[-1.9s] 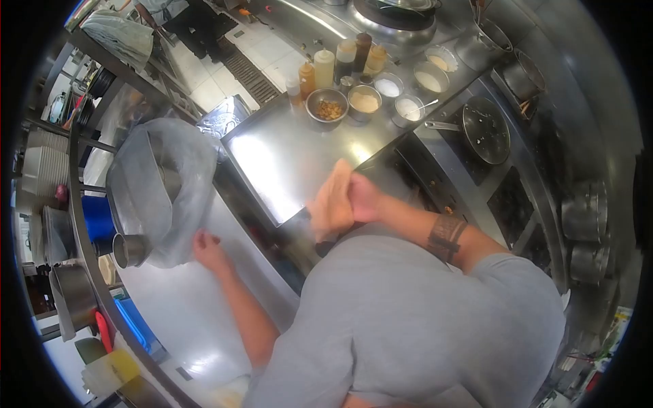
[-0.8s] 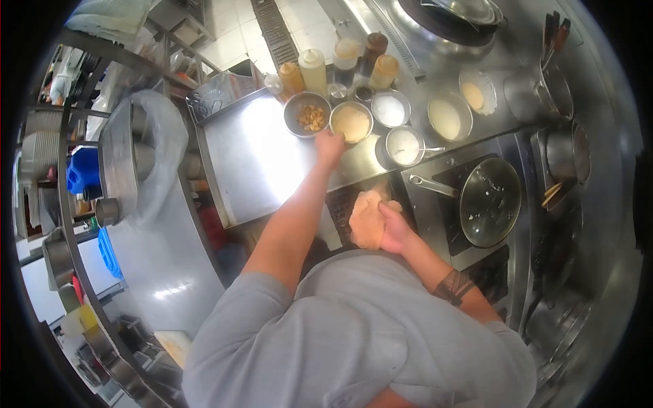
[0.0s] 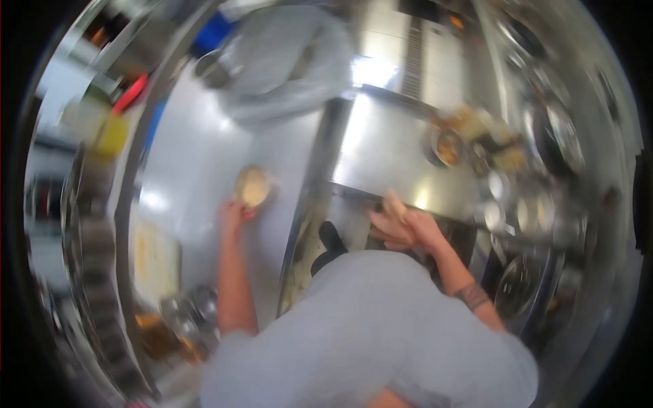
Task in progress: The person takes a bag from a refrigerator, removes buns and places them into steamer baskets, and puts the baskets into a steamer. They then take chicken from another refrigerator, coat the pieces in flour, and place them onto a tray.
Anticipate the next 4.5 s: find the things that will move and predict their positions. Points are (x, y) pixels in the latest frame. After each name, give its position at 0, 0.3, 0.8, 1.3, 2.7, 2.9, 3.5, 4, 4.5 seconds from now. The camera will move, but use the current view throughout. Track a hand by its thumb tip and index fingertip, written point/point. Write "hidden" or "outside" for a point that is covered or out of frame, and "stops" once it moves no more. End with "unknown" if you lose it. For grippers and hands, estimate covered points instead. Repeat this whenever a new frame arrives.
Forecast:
orange cloth: (392, 222) (438, 236) (485, 213) (431, 207) (263, 147) (238, 162) hidden hidden (215, 149)
steel pot of pale batter: (533, 214) (533, 214) (533, 214) (531, 213) (208, 98) (215, 112) (229, 112) (228, 105) (237, 98)
left hand: (244, 198)/(244, 198) (236, 178)/(230, 174) (452, 210)/(456, 192) (443, 192)/(430, 198) (285, 145)/(288, 140) (240, 147)/(237, 136) (221, 116)/(223, 121) (222, 129)/(224, 131) (228, 130)/(228, 134)
right hand: (408, 212)/(403, 215) (472, 203)/(465, 204) (497, 196)/(491, 197) (520, 203)/(516, 216) (229, 89)/(232, 96) (233, 105)/(237, 112) (244, 113)/(247, 116) (241, 103)/(241, 105) (239, 101)/(241, 104)

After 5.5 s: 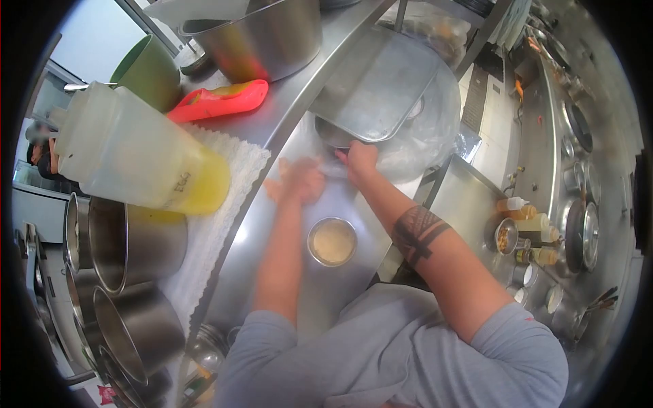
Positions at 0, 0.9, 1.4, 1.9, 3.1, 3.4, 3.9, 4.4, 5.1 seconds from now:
orange cloth: (289, 180) (294, 199) (473, 289) (452, 326) (370, 288) (368, 300) (361, 308) (357, 311) (364, 316)
small steel pot of beige powder: (333, 242) (333, 242) (333, 242) (332, 243) (332, 279) (333, 286) (331, 288) (331, 287) (336, 298)
left hand: (313, 163)/(312, 159) (289, 179)/(272, 175) (474, 323)/(488, 313) (350, 274)/(342, 271) (313, 272)/(313, 269) (320, 272)/(322, 271) (328, 278)/(329, 278) (330, 272)/(333, 271) (333, 286)/(334, 281)
right hand: (351, 139)/(351, 137) (405, 163)/(401, 165) (442, 293)/(434, 267) (448, 312)/(444, 317) (337, 268)/(340, 264) (355, 284)/(358, 279) (345, 286)/(353, 280) (344, 278)/(352, 276) (356, 303)/(362, 298)

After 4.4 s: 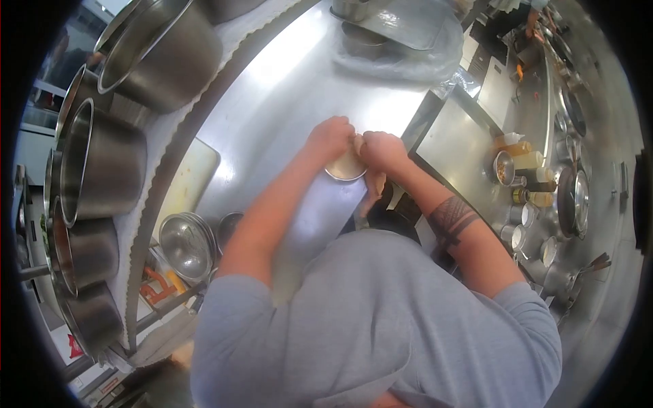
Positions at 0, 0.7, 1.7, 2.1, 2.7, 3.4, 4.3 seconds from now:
orange cloth: (372, 186) (381, 189) (449, 129) (443, 125) (496, 159) (497, 253) (473, 233)
small steel pot of beige powder: (346, 161) (352, 170) (425, 133) (404, 27) (379, 18) stops
steel pot of white powder with spoon: (513, 238) (513, 238) (513, 238) (513, 238) (513, 238) (513, 238) (454, 162)
left hand: (349, 134)/(353, 135) (353, 143)/(355, 140) (417, 109)/(412, 109) (396, 22)/(393, 27) (376, 7)/(366, 4) (515, 227)/(510, 226) (446, 150)/(440, 151)
right hand: (363, 143)/(370, 146) (375, 168)/(379, 169) (444, 109)/(432, 108) (451, 115)/(435, 114) (522, 158)/(511, 145) (504, 247)/(498, 241) (478, 224)/(472, 222)

